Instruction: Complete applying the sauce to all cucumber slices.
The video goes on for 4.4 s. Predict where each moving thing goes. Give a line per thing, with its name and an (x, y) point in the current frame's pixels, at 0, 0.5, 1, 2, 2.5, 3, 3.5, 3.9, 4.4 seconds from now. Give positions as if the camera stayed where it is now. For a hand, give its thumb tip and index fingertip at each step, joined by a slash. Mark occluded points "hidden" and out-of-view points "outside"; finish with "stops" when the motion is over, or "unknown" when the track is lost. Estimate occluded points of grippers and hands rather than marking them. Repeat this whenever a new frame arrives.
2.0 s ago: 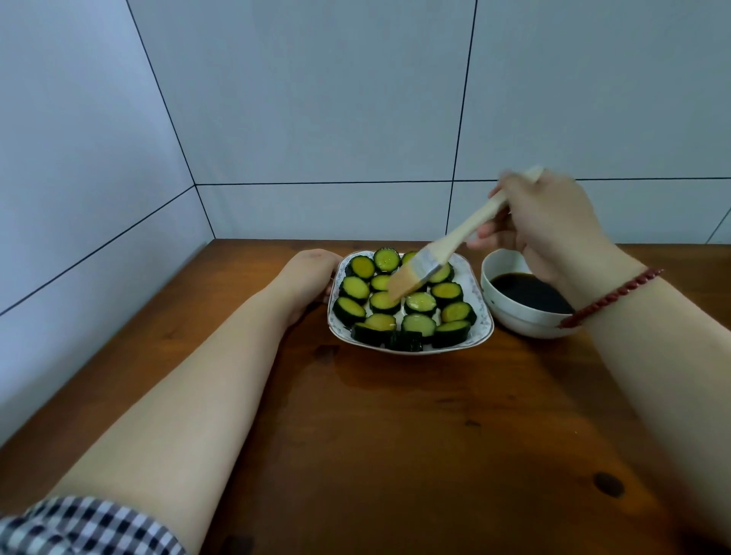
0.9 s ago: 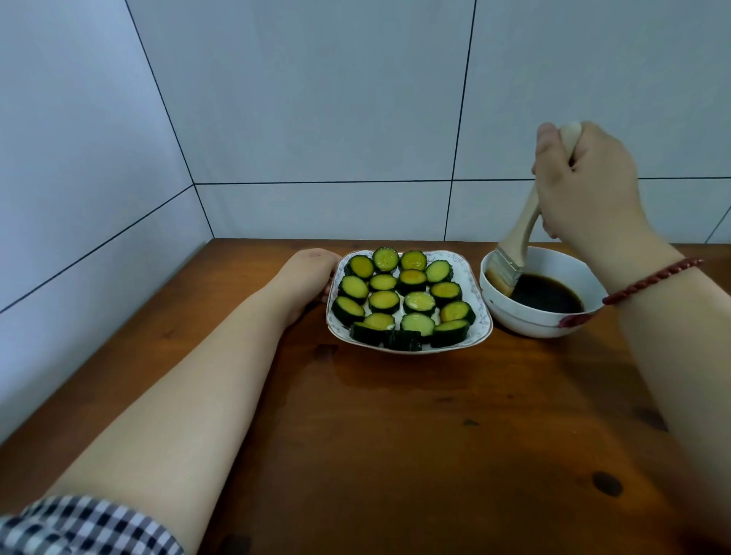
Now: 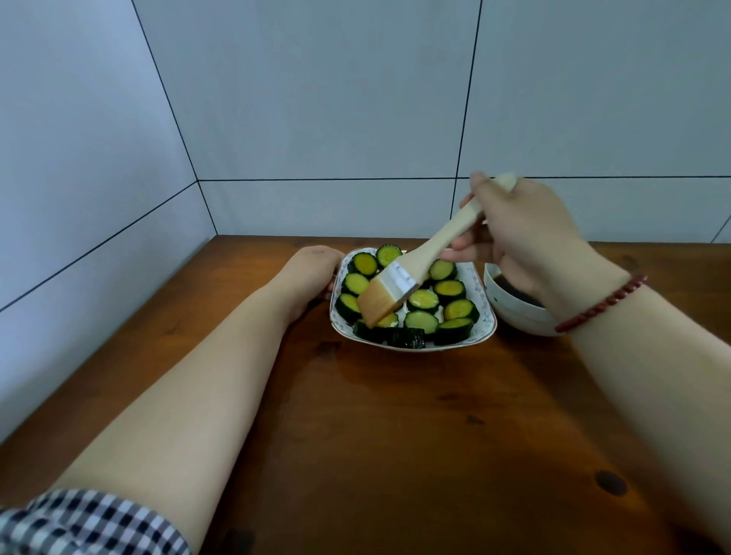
wooden-handled basting brush: (432, 248) (434, 247) (453, 251) (466, 245) (468, 243) (455, 242) (454, 228) (449, 238) (446, 241)
right hand: (472, 173)/(463, 203) (476, 177)/(470, 205) (488, 178)/(482, 206) (486, 154)/(484, 192) (476, 160)/(479, 193) (457, 153)/(453, 203) (471, 124)/(461, 185) (462, 143)/(461, 199) (443, 155)/(447, 210)

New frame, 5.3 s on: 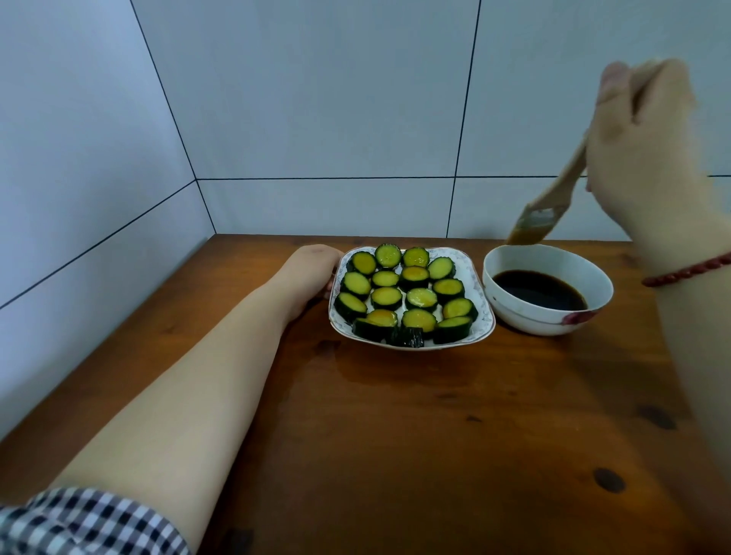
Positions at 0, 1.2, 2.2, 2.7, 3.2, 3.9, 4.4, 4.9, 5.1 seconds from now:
wooden-handled basting brush: (570, 177) (562, 194) (497, 240) (496, 231) (499, 223) (506, 209) (496, 203) (450, 242) (473, 236)
right hand: (611, 57)/(608, 99) (581, 86)/(601, 124) (522, 147)/(533, 175) (516, 142)/(529, 171) (513, 121)/(531, 156) (522, 109)/(534, 144) (525, 90)/(538, 130) (468, 137)/(481, 170) (485, 131)/(500, 163)

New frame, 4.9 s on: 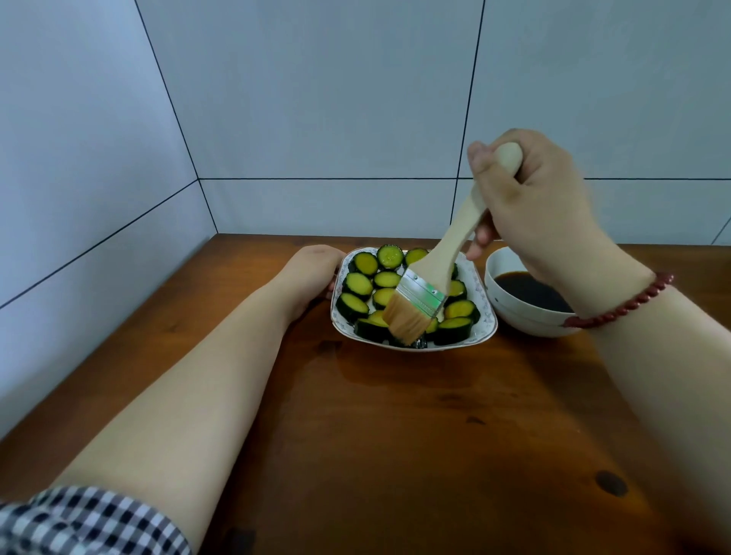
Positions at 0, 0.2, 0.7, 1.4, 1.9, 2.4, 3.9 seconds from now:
wooden-handled basting brush: (452, 243) (475, 237) (456, 240) (469, 209) (455, 249) (450, 238) (566, 253)
left hand: (340, 268)/(354, 267) (342, 268)/(346, 274) (341, 266)/(353, 266) (339, 265)/(356, 263) (341, 267)/(354, 264) (340, 267)/(354, 263) (333, 238)/(342, 241)
right hand: (472, 138)/(484, 171) (488, 132)/(503, 165) (480, 149)/(491, 177) (496, 128)/(496, 154) (426, 168)/(446, 229) (441, 168)/(448, 219) (600, 188)/(609, 198)

